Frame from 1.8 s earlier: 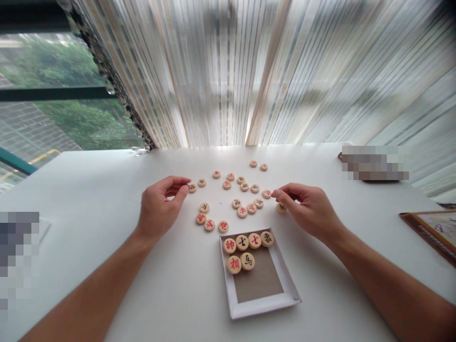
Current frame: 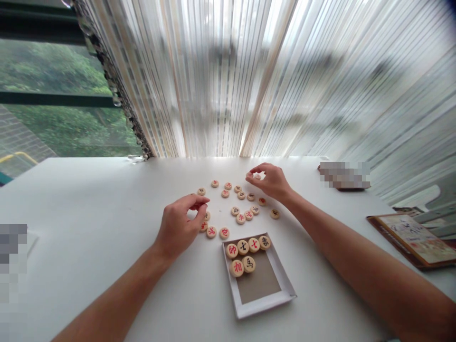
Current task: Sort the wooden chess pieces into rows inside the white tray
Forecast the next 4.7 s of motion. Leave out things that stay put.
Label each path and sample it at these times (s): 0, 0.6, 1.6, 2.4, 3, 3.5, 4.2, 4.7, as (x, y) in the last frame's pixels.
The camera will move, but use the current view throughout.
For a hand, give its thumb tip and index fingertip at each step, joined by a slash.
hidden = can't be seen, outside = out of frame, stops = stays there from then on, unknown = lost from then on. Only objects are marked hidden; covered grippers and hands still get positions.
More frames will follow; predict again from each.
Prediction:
round wooden chess piece with red horse character: (249, 176) (248, 232) (250, 231) (252, 228) (252, 227) (259, 238) stops
left hand: (205, 205)/(209, 202) (248, 234)/(247, 233) (250, 237)/(249, 233) (257, 237)/(257, 225) (257, 238)/(255, 221) (255, 250)/(259, 236) (257, 250)/(259, 235) (256, 254)/(259, 235)
right hand: (247, 177)/(250, 176) (246, 242)/(235, 226) (250, 239)/(246, 228) (249, 240)/(243, 220) (250, 242)/(240, 221) (249, 260)/(249, 245) (252, 254)/(251, 249) (255, 250)/(249, 247)

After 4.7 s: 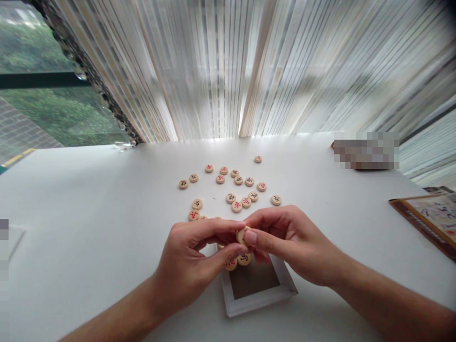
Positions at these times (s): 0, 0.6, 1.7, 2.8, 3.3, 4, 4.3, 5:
round wooden chess piece with red horse character: (244, 236) (240, 227) (238, 227) (240, 233) (243, 244) (244, 239) (245, 245) (244, 236)
left hand: (247, 250)/(250, 228) (240, 238)/(243, 217) (239, 239)/(238, 223) (244, 247)/(247, 224) (246, 251)/(256, 239) (247, 250)/(250, 234) (247, 252)/(254, 238) (248, 250)/(250, 230)
right hand: (239, 251)/(237, 243) (240, 243)/(240, 223) (241, 238)/(237, 224) (234, 261)/(236, 247) (234, 254)/(244, 255) (236, 269)/(246, 252) (233, 257)/(251, 258) (241, 265)/(249, 250)

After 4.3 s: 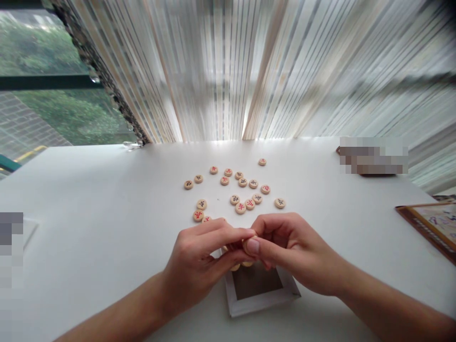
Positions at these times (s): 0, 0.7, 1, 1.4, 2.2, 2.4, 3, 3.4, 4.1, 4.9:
round wooden chess piece with red horse character: (249, 245) (248, 237) (246, 235) (247, 240) (255, 236) (264, 226) (274, 253) (264, 260) (261, 256) (259, 255)
left hand: (251, 253)/(258, 239) (252, 251)/(255, 231) (248, 244)/(249, 236) (242, 240)/(250, 238) (229, 229)/(243, 227) (223, 223)/(238, 222) (225, 218)/(235, 217) (225, 219)/(235, 219) (227, 222)/(236, 223) (226, 223)/(237, 225)
right hand: (238, 256)/(255, 258) (245, 264)/(253, 250) (245, 250)/(248, 246) (247, 248)/(240, 237) (254, 245)/(252, 237) (260, 233)/(260, 225) (276, 257)/(275, 256) (267, 265)/(269, 268) (266, 259)/(265, 265) (274, 245)/(274, 251)

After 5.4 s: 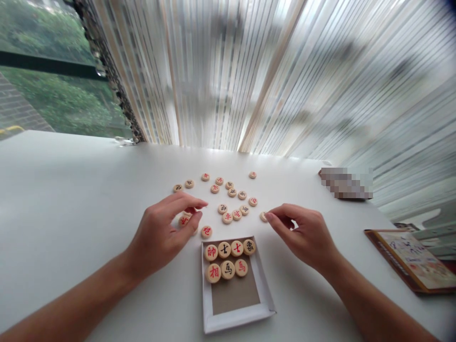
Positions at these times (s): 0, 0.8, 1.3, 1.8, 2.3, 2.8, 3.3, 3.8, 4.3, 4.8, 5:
round wooden chess piece with red horse character: (252, 175) (252, 175) (251, 177) (226, 215) (221, 234) (220, 233) (222, 237) (221, 232) (225, 238) stops
left hand: (199, 212)/(206, 207) (184, 197)/(190, 192) (186, 197)/(192, 192) (214, 223)/(217, 217) (224, 234)/(229, 233) (222, 237)/(227, 233) (227, 240)/(228, 236) (233, 241)/(235, 222) (230, 253)/(236, 232) (232, 252)/(236, 235) (231, 250)/(234, 231)
right hand: (268, 215)/(267, 224) (258, 181)/(262, 175) (249, 175)/(252, 179) (226, 222)/(221, 209) (221, 246)/(227, 232) (224, 243)/(225, 238) (219, 253)/(226, 244) (224, 251)/(224, 228) (220, 266)/(230, 240) (225, 242)/(227, 251) (228, 240)/(221, 243)

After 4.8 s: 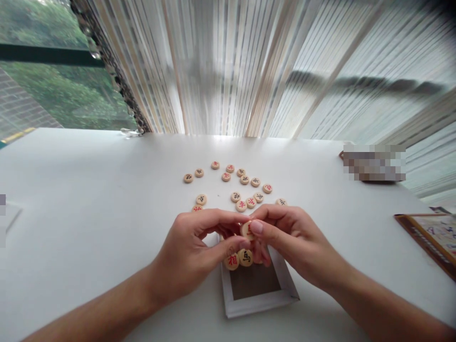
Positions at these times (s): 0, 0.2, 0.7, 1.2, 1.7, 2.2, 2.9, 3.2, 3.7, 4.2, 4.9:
round wooden chess piece with red horse character: (249, 230) (248, 227) (252, 229) (253, 231) (253, 234) (245, 221) (245, 224) (244, 226) (244, 229) (249, 240) (250, 241)
left hand: (251, 241)/(254, 223) (250, 239)/(253, 219) (247, 238)/(257, 218) (249, 240)/(262, 223) (251, 245)/(260, 230) (244, 232)/(247, 216) (244, 237)/(244, 218) (244, 236)/(246, 226) (248, 244)/(251, 221) (253, 250)/(258, 235) (253, 252)/(258, 235)
right hand: (245, 231)/(247, 240) (248, 230)/(240, 233) (241, 249)/(247, 235) (241, 247)/(248, 235) (244, 246)/(254, 243) (246, 235)/(242, 212) (246, 236)/(244, 221) (244, 235)/(240, 231) (237, 260)/(244, 245) (237, 245)/(253, 254) (237, 250)/(252, 254)

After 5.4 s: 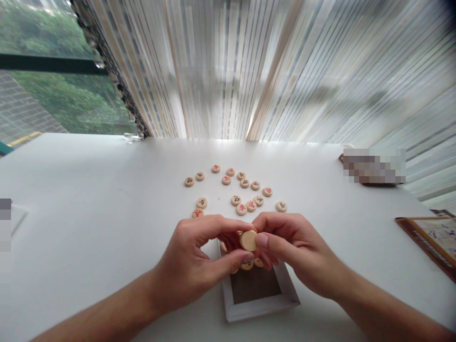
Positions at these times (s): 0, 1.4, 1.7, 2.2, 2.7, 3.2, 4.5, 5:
round wooden chess piece with red horse character: (249, 240) (254, 235) (276, 209) (276, 246) (265, 261) (263, 258) stops
left hand: (252, 257)/(257, 232) (237, 236)/(248, 234) (228, 226)/(242, 225) (228, 223)/(240, 222) (229, 223)/(241, 222) (229, 224)/(241, 225) (220, 213)/(231, 212) (201, 192)/(206, 188)
right hand: (248, 236)/(254, 254) (253, 241)/(251, 238) (267, 218)/(273, 210) (274, 249)/(277, 244) (268, 264)/(272, 263) (267, 263)/(267, 261) (287, 205)/(297, 220) (294, 186)/(299, 202)

